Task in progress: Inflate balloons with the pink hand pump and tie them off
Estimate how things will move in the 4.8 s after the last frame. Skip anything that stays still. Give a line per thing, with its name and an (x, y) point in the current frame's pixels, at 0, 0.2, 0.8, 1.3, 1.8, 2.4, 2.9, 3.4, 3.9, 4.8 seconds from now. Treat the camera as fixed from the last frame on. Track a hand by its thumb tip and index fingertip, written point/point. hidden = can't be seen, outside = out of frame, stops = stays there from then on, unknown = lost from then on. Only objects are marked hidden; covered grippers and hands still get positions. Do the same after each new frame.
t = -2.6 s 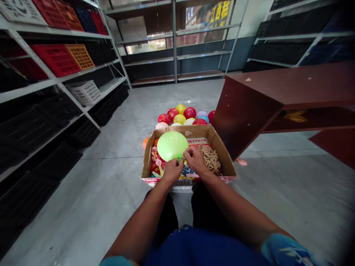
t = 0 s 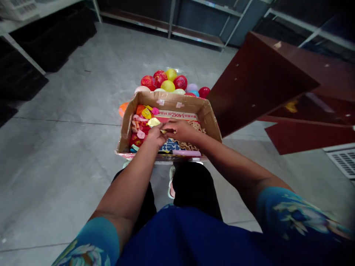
pale yellow balloon: (154, 123) (161, 128) (143, 118) (139, 118) (138, 117) (139, 120) (131, 117) (121, 114) (128, 94) (127, 81)
pink hand pump: (184, 153) (184, 153) (180, 143) (188, 140) (184, 139) (179, 137) (175, 137) (180, 138) (175, 131) (170, 124)
left hand: (164, 123)/(166, 122) (163, 123)/(162, 121) (154, 114)/(153, 113) (150, 112)/(147, 111) (151, 113)/(146, 111) (155, 112)/(148, 111) unknown
right hand: (167, 133)/(165, 133) (179, 143)/(178, 142) (191, 147)/(187, 141) (196, 150)/(194, 140) (192, 148)/(190, 140) (186, 146)/(185, 138) (181, 148)/(181, 135) (189, 150)/(188, 142) (178, 143)/(180, 133) (171, 136)/(172, 128)

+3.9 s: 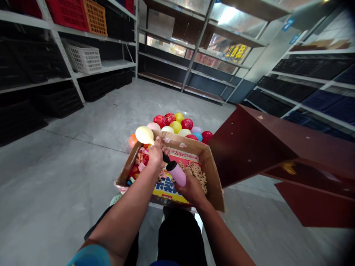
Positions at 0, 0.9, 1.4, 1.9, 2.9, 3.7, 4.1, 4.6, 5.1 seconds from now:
pale yellow balloon: (144, 135) (146, 125) (141, 112) (142, 132) (145, 136) (141, 134) (140, 129) (139, 122) (128, 120)
pink hand pump: (176, 171) (172, 163) (187, 171) (180, 167) (179, 173) (176, 167) (184, 175) (171, 164) (178, 170)
left hand: (159, 133)/(159, 146) (161, 128)/(160, 137) (160, 118)/(159, 123) (164, 133)/(164, 141) (163, 141)/(162, 150) (159, 136)/(158, 146) unknown
right hand: (177, 185)/(180, 175) (171, 176)/(173, 167) (188, 186)/(189, 171) (182, 182)/(181, 166) (182, 186)/(182, 169) (180, 180)/(178, 167) (189, 187)/(184, 176) (175, 177)/(174, 166) (182, 181)/(181, 170)

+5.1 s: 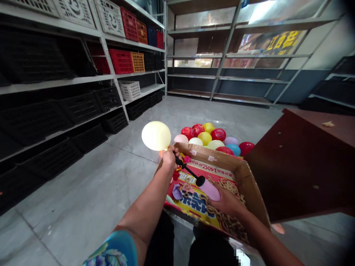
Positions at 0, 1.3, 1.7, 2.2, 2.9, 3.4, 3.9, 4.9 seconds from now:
pale yellow balloon: (156, 136) (156, 134) (152, 128) (156, 128) (160, 129) (149, 127) (159, 128) (150, 127)
pink hand pump: (205, 185) (194, 175) (206, 181) (198, 173) (194, 171) (207, 182) (194, 173) (202, 183)
left hand: (176, 149)/(174, 150) (176, 149)/(174, 150) (174, 145)/(171, 146) (178, 143)/(175, 146) (180, 146)/(177, 148) (173, 142)/(170, 144) (180, 147)/(178, 149) (176, 144)/(173, 147)
right hand: (210, 199)/(209, 187) (200, 190)/(200, 179) (210, 193)/(209, 180) (202, 187)/(203, 174) (198, 185)/(198, 172) (213, 196)/(211, 182) (199, 187)/(198, 175) (206, 197)/(204, 182)

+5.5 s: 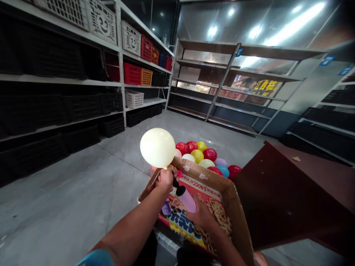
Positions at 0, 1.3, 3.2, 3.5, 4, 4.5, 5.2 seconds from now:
pale yellow balloon: (158, 148) (150, 136) hidden (186, 166) (197, 171) (204, 174) (184, 159)
pink hand pump: (185, 197) (194, 204) (198, 228) stops
left hand: (175, 169)/(172, 170) (171, 158)/(168, 159) unknown
right hand: (189, 212)/(187, 201) (198, 218)/(195, 201) (176, 203)/(175, 203) (179, 193)/(176, 192) (181, 191)/(179, 188) unknown

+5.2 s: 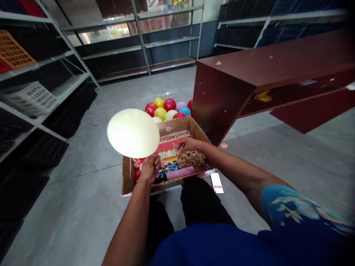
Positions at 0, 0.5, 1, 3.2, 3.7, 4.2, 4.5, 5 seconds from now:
pale yellow balloon: (133, 133) (163, 142) (147, 133) (152, 132) (180, 123) (150, 131) (142, 136) (155, 138)
tan rubber band: hidden hidden hidden (160, 153) (161, 153) (162, 152) (163, 152) (165, 147)
left hand: (157, 153)/(157, 157) (159, 152)/(158, 156) (156, 151)/(157, 156) (164, 151)/(161, 153) (166, 151)/(163, 156) (163, 149)/(161, 155) (153, 149)/(152, 153) (161, 152)/(161, 153)
right hand: (181, 154)/(179, 151) (196, 151)/(193, 153) (192, 150)/(191, 151) (160, 158)/(161, 157) unknown

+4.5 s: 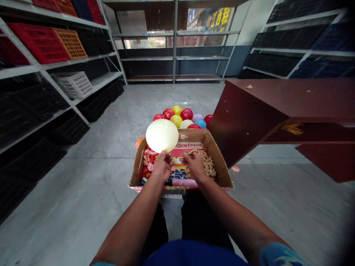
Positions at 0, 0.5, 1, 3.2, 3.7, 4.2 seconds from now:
pale yellow balloon: (162, 136) (173, 142) (171, 138) (169, 140) stops
left hand: (168, 151)/(167, 154) (175, 156)/(175, 157) (175, 157)/(175, 161) (169, 159)/(170, 163) (172, 162)/(172, 164) (172, 157)/(175, 163)
right hand: (183, 153)/(187, 154) (182, 149)/(184, 149) (171, 143)/(170, 144) (175, 159)/(171, 162) (172, 162)/(175, 163) (174, 158)/(175, 160)

